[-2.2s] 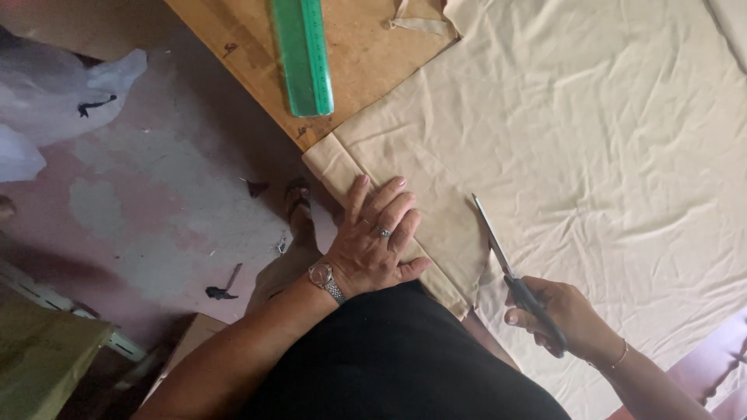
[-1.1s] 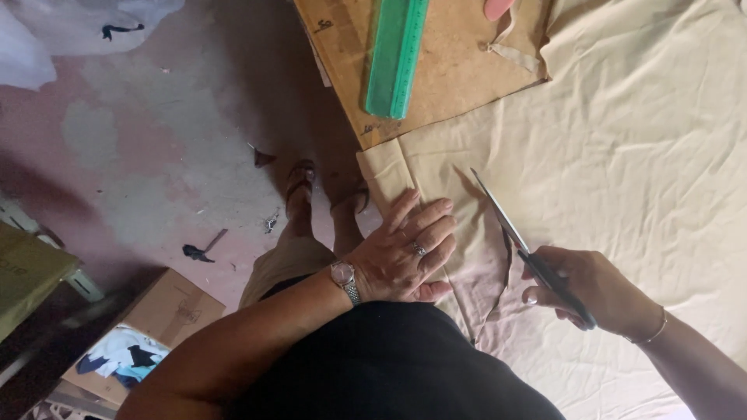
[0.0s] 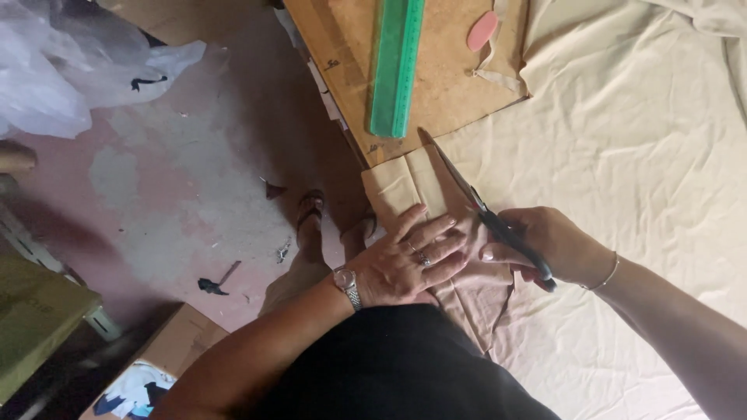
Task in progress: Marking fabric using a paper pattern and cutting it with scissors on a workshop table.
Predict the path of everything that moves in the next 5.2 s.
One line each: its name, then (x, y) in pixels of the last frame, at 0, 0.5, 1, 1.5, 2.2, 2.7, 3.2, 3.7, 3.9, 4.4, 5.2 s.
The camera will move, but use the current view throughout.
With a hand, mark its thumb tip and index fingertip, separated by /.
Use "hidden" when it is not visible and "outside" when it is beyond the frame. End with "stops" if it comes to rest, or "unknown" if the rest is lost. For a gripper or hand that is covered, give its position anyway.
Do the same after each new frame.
scissors with black and red handles: (486, 215) (533, 337) (436, 281) (406, 215) (418, 191) (427, 181) (438, 217) (496, 246) (453, 179) (426, 71) (426, 64)
small beige fabric piece: (438, 239) (277, 17) outside stops
left hand: (452, 296)/(460, 259) (257, 3)/outside (437, 140)/(448, 109) (467, 93)/(461, 105) (481, 85)/(466, 96) (481, 95)/(461, 94) outside (555, 97)/(614, 48) (546, 98)/(608, 71) (551, 87)/(528, 86) (553, 88)/(535, 86)
right hand: (486, 255)/(496, 251) (534, 383)/(524, 373) (420, 307)/(409, 313) (377, 219)/(359, 241) (385, 193)/(376, 221) (400, 180)/(389, 202) (423, 235)/(401, 249) (473, 241)/(423, 250) (439, 170)/(369, 176) (415, 48)/(368, 29) (411, 36)/(373, 18)

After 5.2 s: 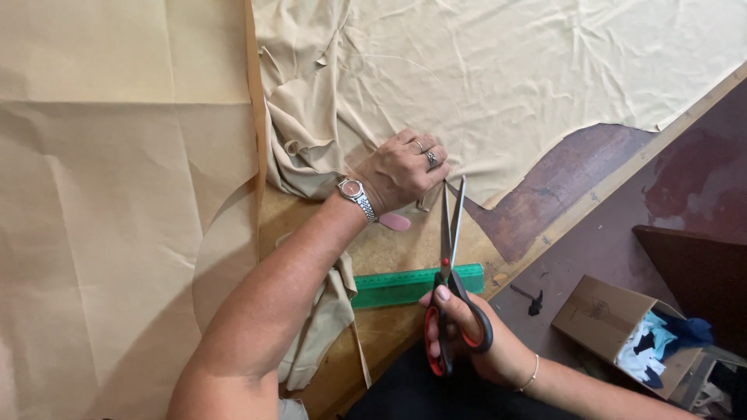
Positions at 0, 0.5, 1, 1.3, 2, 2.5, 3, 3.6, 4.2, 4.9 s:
scissors with black and red handles: (446, 266) (447, 243) (495, 273) (453, 271) (443, 224) (444, 227) (458, 204) (461, 195) (465, 193) (494, 195)
left hand: (441, 156)/(439, 168) (439, 159)/(437, 169) (439, 153)/(438, 167) (439, 153)/(436, 169) (445, 159)/(443, 169) (444, 156)/(440, 169) (444, 159)/(443, 169) (451, 165)/(438, 172) stops
right hand: (441, 291)/(422, 309) (435, 259)/(417, 279) (484, 290)/(448, 306) (444, 295)/(425, 314) (439, 236)/(416, 257) (434, 243)/(419, 266) (453, 219)/(439, 247) (456, 207)/(440, 233) (463, 208)/(451, 235) (483, 220)/(501, 243)

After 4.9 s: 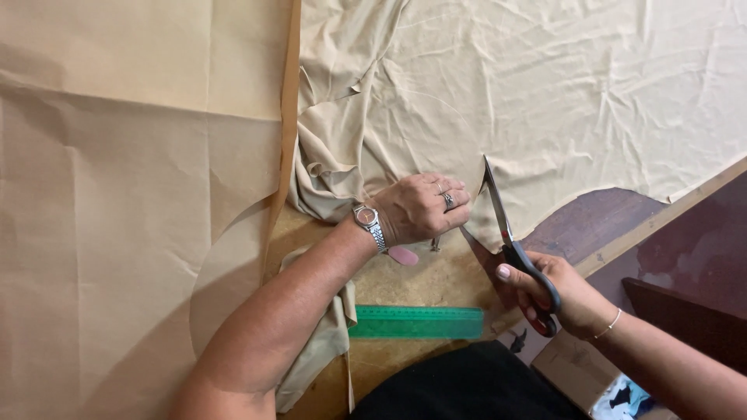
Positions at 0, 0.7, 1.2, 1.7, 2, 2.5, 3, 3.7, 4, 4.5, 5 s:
scissors with black and red handles: (509, 243) (510, 203) (508, 174) (512, 161) (508, 143) (508, 140) (514, 127) (513, 129) (513, 128) (488, 111) (472, 101)
left hand: (471, 210)/(465, 208) (465, 201)/(458, 209) (452, 190)/(447, 212) (450, 194)/(442, 216) (459, 161)/(460, 169) (434, 150)/(358, 77) (432, 151)/(352, 80) (433, 151)/(352, 81) (432, 151)/(351, 82) stops
right hand: (496, 266)/(509, 291) (504, 236)/(530, 250) (508, 205)/(529, 210) (518, 192)/(534, 196) (516, 174)/(540, 175) (525, 170)/(539, 167) (539, 151)/(545, 163) (533, 158)/(553, 153) (537, 165)/(551, 151) (515, 142)/(525, 133) (498, 132)/(502, 127)

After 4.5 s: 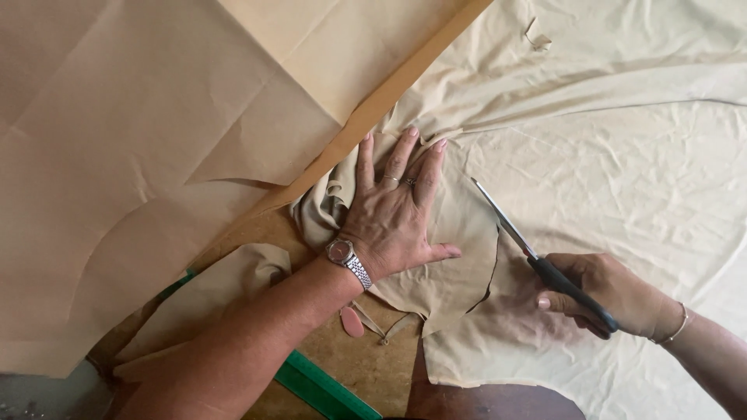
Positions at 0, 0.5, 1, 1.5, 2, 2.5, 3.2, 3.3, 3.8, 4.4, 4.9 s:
scissors with black and red handles: (532, 257) (527, 239) (498, 269) (441, 259) (435, 240) (449, 219) (462, 216) (447, 268) outside outside outside
left hand: (458, 257)/(440, 143) (458, 257)/(438, 143) (464, 238)/(441, 129) (432, 231)/(445, 99) (429, 225)/(439, 90) (425, 230)/(435, 93) (428, 231)/(444, 100) (427, 233)/(446, 102) (437, 240)/(482, 184) (534, 406)/(540, 387) outside
right hand: (534, 305)/(547, 301) (528, 286)/(533, 281) (487, 306)/(503, 319) (425, 271)/(406, 294) (411, 245)/(401, 270) (435, 221)/(412, 247) (455, 211)/(426, 249) (428, 278)/(413, 322) outside outside outside

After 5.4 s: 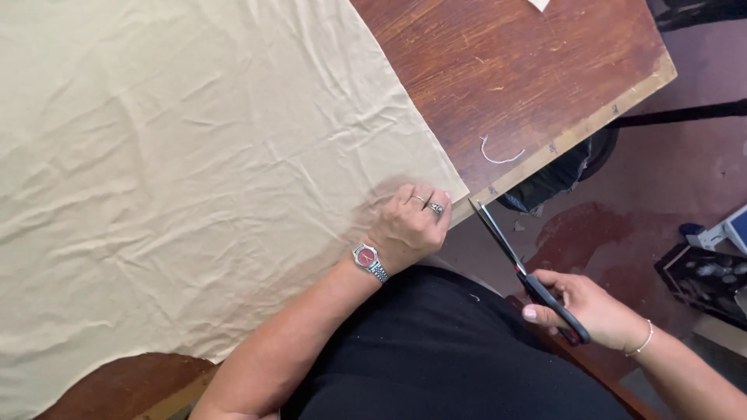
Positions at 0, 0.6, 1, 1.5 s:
scissors with black and red handles: (522, 273) (500, 241) (503, 246) (487, 220)
right hand: (518, 312)/(533, 306) (491, 281)/(506, 276) (493, 286)/(507, 279) (478, 261)/(498, 260)

